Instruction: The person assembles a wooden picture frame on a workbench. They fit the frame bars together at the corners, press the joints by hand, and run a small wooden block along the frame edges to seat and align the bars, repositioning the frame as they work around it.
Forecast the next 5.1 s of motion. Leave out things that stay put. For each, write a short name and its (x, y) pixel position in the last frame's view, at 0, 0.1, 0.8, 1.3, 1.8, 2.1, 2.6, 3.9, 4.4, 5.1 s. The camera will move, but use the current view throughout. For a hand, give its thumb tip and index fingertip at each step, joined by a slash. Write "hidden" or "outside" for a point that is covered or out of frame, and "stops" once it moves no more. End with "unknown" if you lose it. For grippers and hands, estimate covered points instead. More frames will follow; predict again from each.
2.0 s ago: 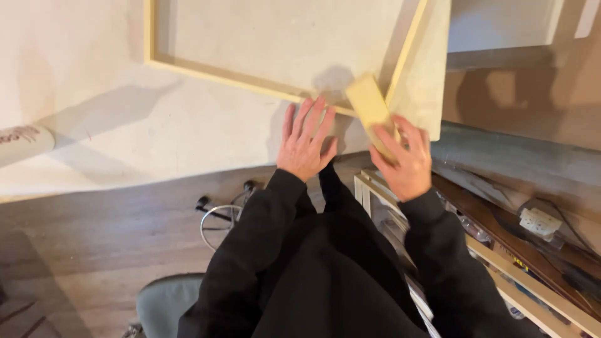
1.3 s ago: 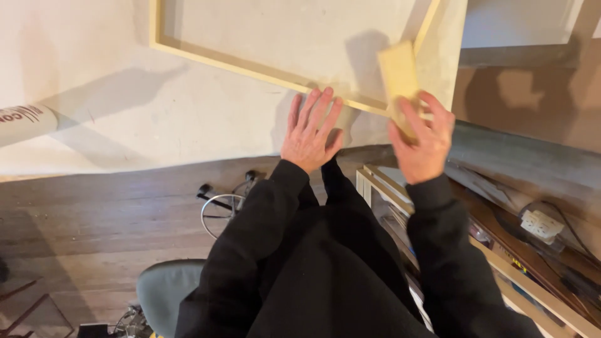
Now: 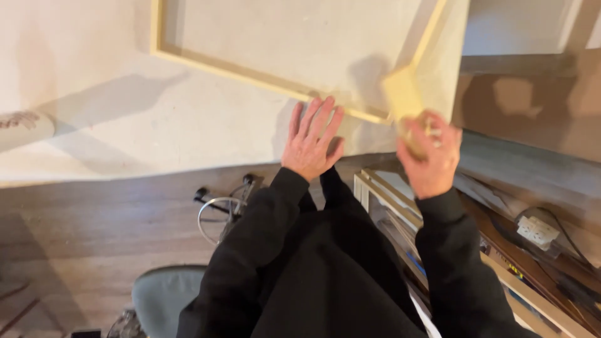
long yellowish wooden sanding block: (408, 111) (396, 100) (402, 118) (382, 119) (380, 106) (381, 115) (384, 101) (407, 106) (391, 119) (391, 95)
right hand: (396, 140)/(401, 119) (387, 139)/(392, 118) (395, 144)/(401, 123) (383, 146)/(386, 124) (381, 141)/(387, 121) (382, 146)/(389, 124) (379, 140)/(386, 122) (396, 137)/(403, 116) (390, 146)/(395, 125) (381, 134)/(389, 113)

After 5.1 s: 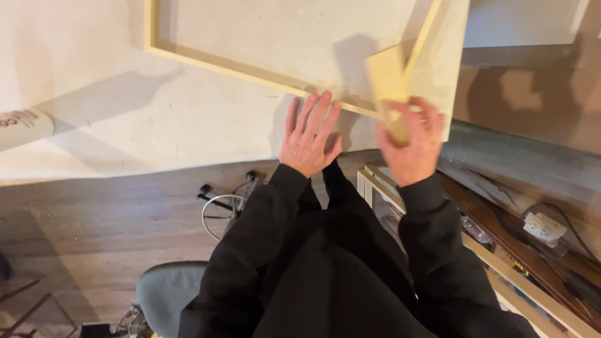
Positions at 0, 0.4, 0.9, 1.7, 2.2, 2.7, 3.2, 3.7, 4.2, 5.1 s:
light wooden picture frame: (286, 34) (281, 24) (281, 27) (281, 25) (286, 23) (283, 24) (308, 25) (305, 14) (306, 59) (313, 76)
long yellowish wooden sanding block: (392, 94) (383, 113) (379, 106) (395, 93) (414, 90) (443, 108) (477, 114) (507, 119) (456, 119) (446, 114)
left hand: (336, 137)/(336, 104) (336, 131)/(336, 99) (336, 132)/(336, 100) (339, 130)/(339, 98) (340, 128)/(340, 95) (338, 129)/(337, 96) (327, 50)/(325, 11) (377, 131)/(394, 115) (398, 150)/(409, 134) (403, 155)/(429, 97)
right hand: (382, 133)/(390, 112) (384, 140)/(389, 118) (383, 139)/(389, 117) (396, 137)/(399, 115) (402, 129)/(408, 105) (437, 140)/(452, 119) outside (518, 123)/(513, 95) (466, 126)/(447, 102) (450, 126)/(451, 94)

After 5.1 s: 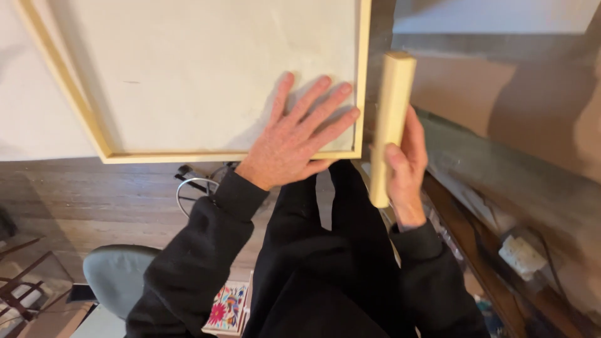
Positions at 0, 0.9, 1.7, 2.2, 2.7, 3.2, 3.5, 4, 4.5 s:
light wooden picture frame: (216, 64) (197, 78) (205, 67) (208, 54) (207, 36) (203, 50) (187, 37) (187, 40) (182, 33)
long yellowish wooden sanding block: (392, 128) (365, 83) (368, 53) (364, 85) (365, 150) (367, 131) (362, 123) (362, 92) outside
left hand: (334, 169)/(359, 107) (338, 156)/(346, 93) (337, 161)/(348, 96) (341, 153)/(348, 93) (344, 150)/(350, 86) (343, 169)/(350, 77) (338, 165)/(346, 73) (330, 168)/(343, 73) (336, 162)/(338, 65)
right hand: (391, 143)/(405, 104) (363, 93)/(389, 48) (365, 56)/(386, 9) (364, 89)/(381, 42) (361, 136)/(379, 90) (363, 121)/(381, 76) (363, 103)/(381, 55) (366, 60)/(388, 9) outside

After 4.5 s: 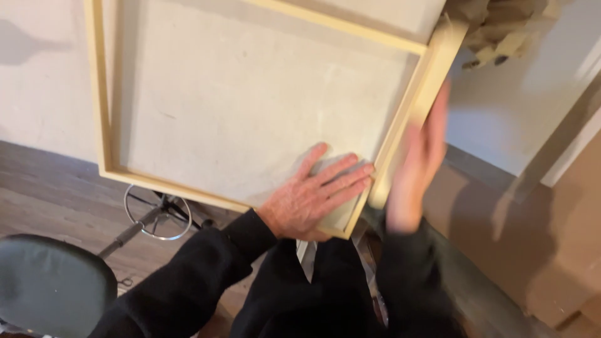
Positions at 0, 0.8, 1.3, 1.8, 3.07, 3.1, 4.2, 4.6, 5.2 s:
light wooden picture frame: (246, 109) (245, 106) (249, 104) (259, 99) (248, 106) (243, 105) (246, 109) (244, 94) (245, 92)
long yellowish wooden sanding block: (418, 113) (409, 123) (429, 54) (430, 67) (444, 53) (435, 65) (432, 70) (427, 70) (415, 89)
left hand: (342, 247)/(369, 177) (333, 238)/(367, 174) (331, 240)/(356, 177) (325, 240)/(350, 182) (335, 249)/(367, 180) (335, 249)/(368, 179) (333, 245)/(367, 172) (334, 242)/(367, 169) (328, 238)/(359, 171)
right hand: (419, 113)/(445, 80) (408, 118)/(433, 81) (417, 84)/(446, 41) (415, 96)/(441, 59) (434, 73)/(461, 33) (427, 92)/(453, 51) (420, 98)/(452, 66) (416, 99)/(445, 64) (405, 120)/(434, 80)

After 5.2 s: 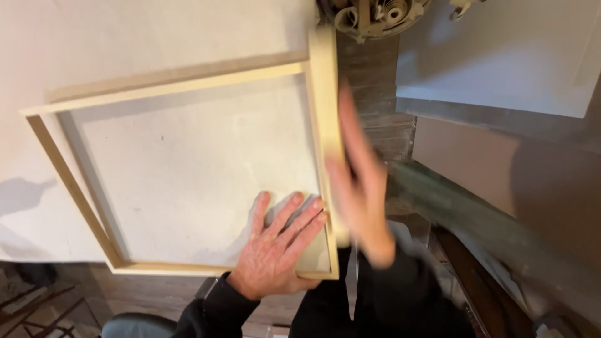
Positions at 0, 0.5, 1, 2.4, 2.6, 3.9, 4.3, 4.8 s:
light wooden picture frame: (193, 178) (193, 177) (193, 180) (192, 205) (201, 212) (203, 188) (204, 180) (198, 177)
long yellowish wooden sanding block: (330, 136) (339, 174) (341, 195) (325, 224) (335, 226) (349, 130) (355, 208) (345, 246)
left hand: (315, 287)/(322, 218) (323, 284)/(320, 222) (318, 285)/(318, 224) (320, 273)/(306, 212) (323, 275)/(311, 216) (324, 281)/(326, 217) (325, 286)/(326, 214) (326, 281)/(322, 209)
right hand: (330, 169)/(347, 120) (338, 195)/(347, 151) (339, 211)/(348, 166) (322, 244)/(335, 201) (332, 237)/(347, 203) (351, 131)/(372, 94) (350, 212)/(369, 172) (343, 240)/(362, 200)

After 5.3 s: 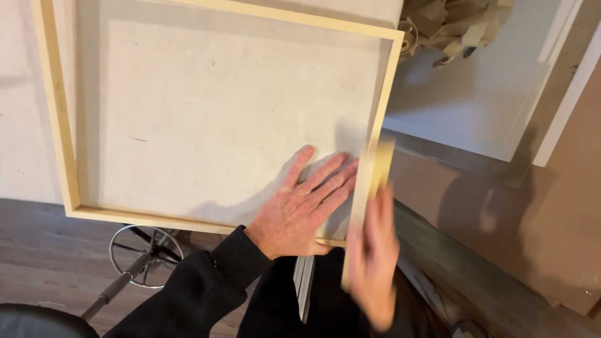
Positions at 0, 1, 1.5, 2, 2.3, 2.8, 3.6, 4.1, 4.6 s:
light wooden picture frame: (218, 120) (216, 119) (218, 127) (221, 129) (225, 135) (238, 132) (234, 128) (306, 130) (287, 138)
long yellowish wooden sanding block: (368, 212) (365, 207) (361, 231) (356, 250) (430, 80) (392, 232) (411, 245) (419, 238) (391, 239)
left hand: (336, 249)/(357, 172) (334, 252)/(354, 173) (333, 254)/(349, 175) (338, 252)/(352, 177) (339, 264)/(355, 182) (348, 262)/(356, 175) (381, 148)/(368, 103) (337, 275)/(347, 252) (287, 249)/(304, 235)
right hand: (359, 209)/(378, 176) (360, 207)/(384, 169) (351, 235)/(364, 200) (347, 251)/(360, 222) (460, 52)/(462, 55) (392, 231)/(406, 209) (410, 242)/(427, 218) (418, 238)/(438, 216) (394, 249)/(411, 218)

